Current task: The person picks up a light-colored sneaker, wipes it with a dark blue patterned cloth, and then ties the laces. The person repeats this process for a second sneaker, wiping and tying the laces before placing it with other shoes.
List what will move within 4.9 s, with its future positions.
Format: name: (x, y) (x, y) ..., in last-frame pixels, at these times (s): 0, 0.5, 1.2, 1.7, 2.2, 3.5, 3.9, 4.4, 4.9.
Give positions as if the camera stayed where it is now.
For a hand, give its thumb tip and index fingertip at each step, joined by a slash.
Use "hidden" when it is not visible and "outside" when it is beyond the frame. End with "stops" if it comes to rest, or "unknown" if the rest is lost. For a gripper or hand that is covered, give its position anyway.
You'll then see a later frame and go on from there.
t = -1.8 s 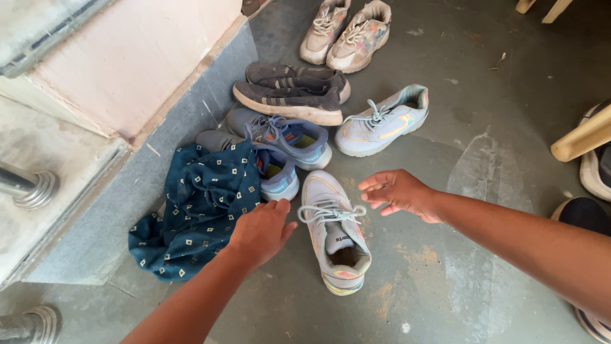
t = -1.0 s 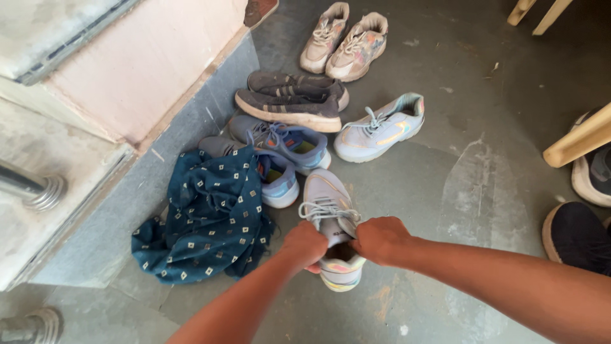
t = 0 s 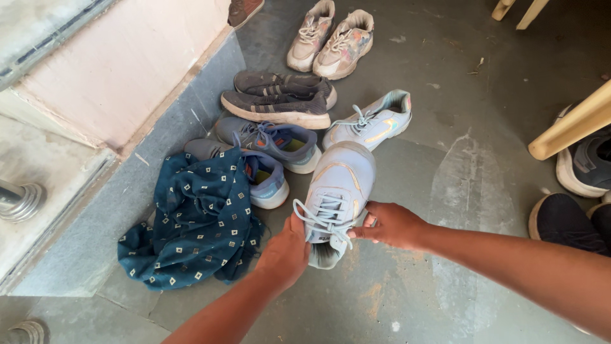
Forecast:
light grey-blue sneaker with pastel accents: (337, 201) (332, 219) (324, 236) (392, 209) (527, 189) outside outside outside outside
left hand: (308, 245)/(297, 207) (312, 232)/(302, 226) (305, 239)/(295, 243) (371, 218)/(357, 222) (379, 224)/(372, 220) outside outside outside outside
right hand: (351, 235)/(361, 222) (352, 247)/(361, 225) (359, 265)/(361, 235) (396, 271)/(399, 250) (511, 220)/(515, 205) outside outside outside outside

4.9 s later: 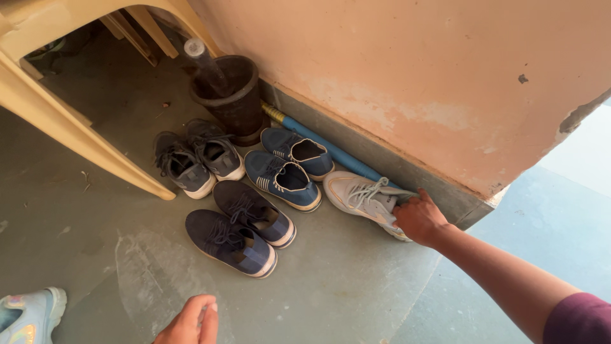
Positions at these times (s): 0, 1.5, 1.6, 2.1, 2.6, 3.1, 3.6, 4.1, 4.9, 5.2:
light grey-blue sneaker with pastel accents: (370, 203) (359, 210) (359, 210) (359, 210) (359, 210) hidden hidden hidden hidden hidden
light grey-blue sneaker with pastel accents: (29, 319) (29, 319) (29, 319) (29, 319) (29, 319) (29, 319) (29, 319) (29, 319) (14, 331) (32, 330)
left hand: (215, 308)/(210, 298) (173, 342)/(172, 340) (165, 342)/(164, 341) outside outside outside outside outside outside outside/(13, 342)
right hand: (396, 225)/(401, 218) (385, 223)/(395, 213) (356, 232)/(371, 215) outside/(204, 313) outside outside outside outside (117, 336)/(109, 319) outside/(114, 334)

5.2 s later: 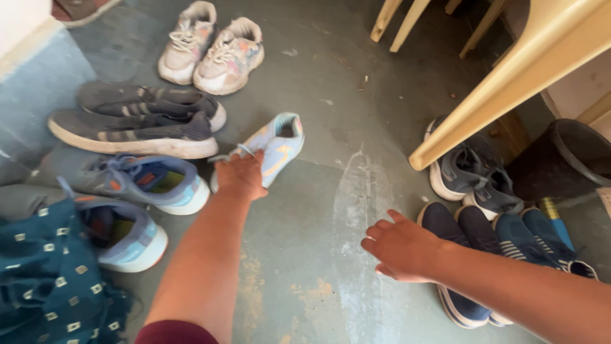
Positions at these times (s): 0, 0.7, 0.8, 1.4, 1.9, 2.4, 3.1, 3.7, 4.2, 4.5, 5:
light grey-blue sneaker with pastel accents: (264, 155) (237, 289) (226, 306) (240, 306) (240, 306) (240, 306) (240, 306) (240, 306) (229, 311) (235, 321) (227, 315)
dark blue patterned cloth: (52, 277) (52, 277) (52, 277) (52, 277) (25, 310) (145, 340) outside outside (128, 275) (126, 334) outside
left hand: (264, 194)/(258, 152) (192, 303)/(214, 290) (169, 321)/(196, 292) outside outside unknown
right hand: (380, 272)/(369, 246) (360, 288)/(347, 260) (354, 292)/(342, 262) (314, 263)/(307, 237) (253, 254)/(241, 215) unknown

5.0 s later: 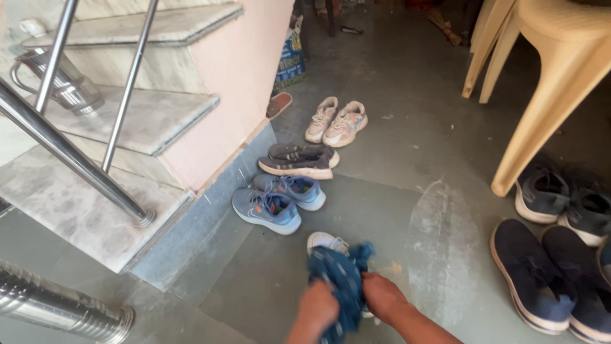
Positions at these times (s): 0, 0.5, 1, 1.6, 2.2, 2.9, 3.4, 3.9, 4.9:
light grey-blue sneaker with pastel accents: (331, 250) (362, 279) (352, 244) (373, 239) (365, 258) (371, 284) (367, 276) (358, 280) (341, 270)
dark blue patterned cloth: (339, 285) (269, 210) (232, 138) (318, 238) (345, 281) (258, 255) stops
left hand: (331, 291)/(329, 283) (292, 249)/(277, 224) (229, 195)/(206, 153) (286, 218)/(279, 188) (332, 289)/(335, 272) (309, 277)/(289, 246) (361, 287)/(348, 271) (342, 279)/(342, 275) (346, 285)/(339, 266)
right hand: (365, 293)/(358, 288) (372, 311)/(369, 304) (359, 239)/(359, 234) (364, 242)/(367, 234) (376, 297)/(370, 285) (382, 268)/(381, 268) (378, 274)/(376, 264) (380, 260)/(379, 259) (353, 282)/(353, 269)

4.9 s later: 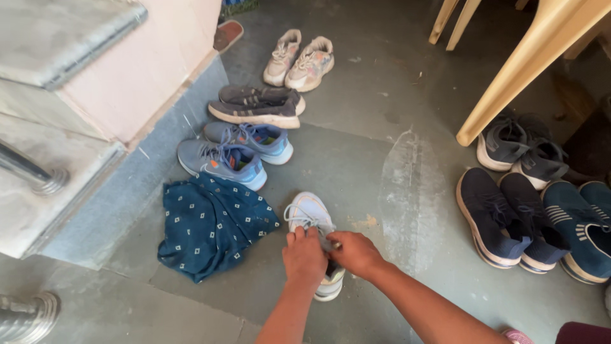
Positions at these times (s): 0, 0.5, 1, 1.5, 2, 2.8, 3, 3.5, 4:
light grey-blue sneaker with pastel accents: (315, 239) (315, 239) (316, 243) (317, 250) (324, 269) (317, 251) (317, 246) (315, 239) (324, 213)
left hand: (323, 256)/(314, 235) (314, 246)/(315, 230) (311, 229)/(310, 229) (293, 187)/(297, 189) (312, 191)/(311, 185) (281, 225)/(249, 204) (306, 241)/(292, 223) (310, 253)/(296, 251) (313, 254)/(302, 236)
right hand: (332, 253)/(330, 237) (337, 254)/(329, 246) (334, 259)/(330, 247) (328, 227)/(329, 215) (317, 210)/(312, 200) (330, 204)/(334, 183) (329, 232)/(328, 216) (325, 241)/(336, 238) (347, 236)/(356, 234)

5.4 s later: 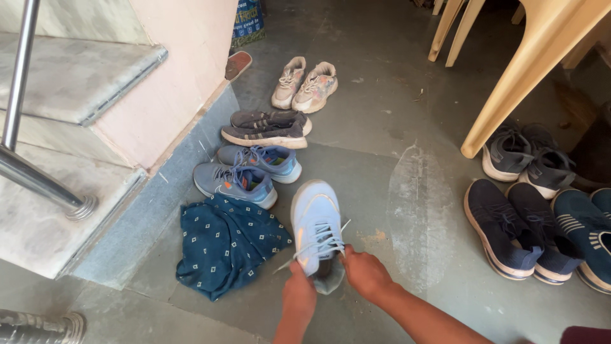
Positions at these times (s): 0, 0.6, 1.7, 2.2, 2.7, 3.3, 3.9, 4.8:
light grey-blue sneaker with pastel accents: (318, 234) (311, 228) (322, 236) (327, 239) (331, 196) (323, 205) (303, 165) (323, 233)
left hand: (309, 277)/(298, 263) (305, 272)/(296, 262) (265, 232)/(246, 199) (279, 222)/(275, 192) (235, 204)/(265, 198) (290, 198)/(307, 193) (331, 183)/(324, 178) (250, 244)/(211, 223)
right hand: (342, 256)/(349, 253) (333, 256)/(342, 269) (366, 225)/(353, 215) (332, 265)/(347, 185) (344, 236)/(368, 165) (346, 239)/(345, 176) (378, 209)/(392, 151) (340, 260)/(341, 237)

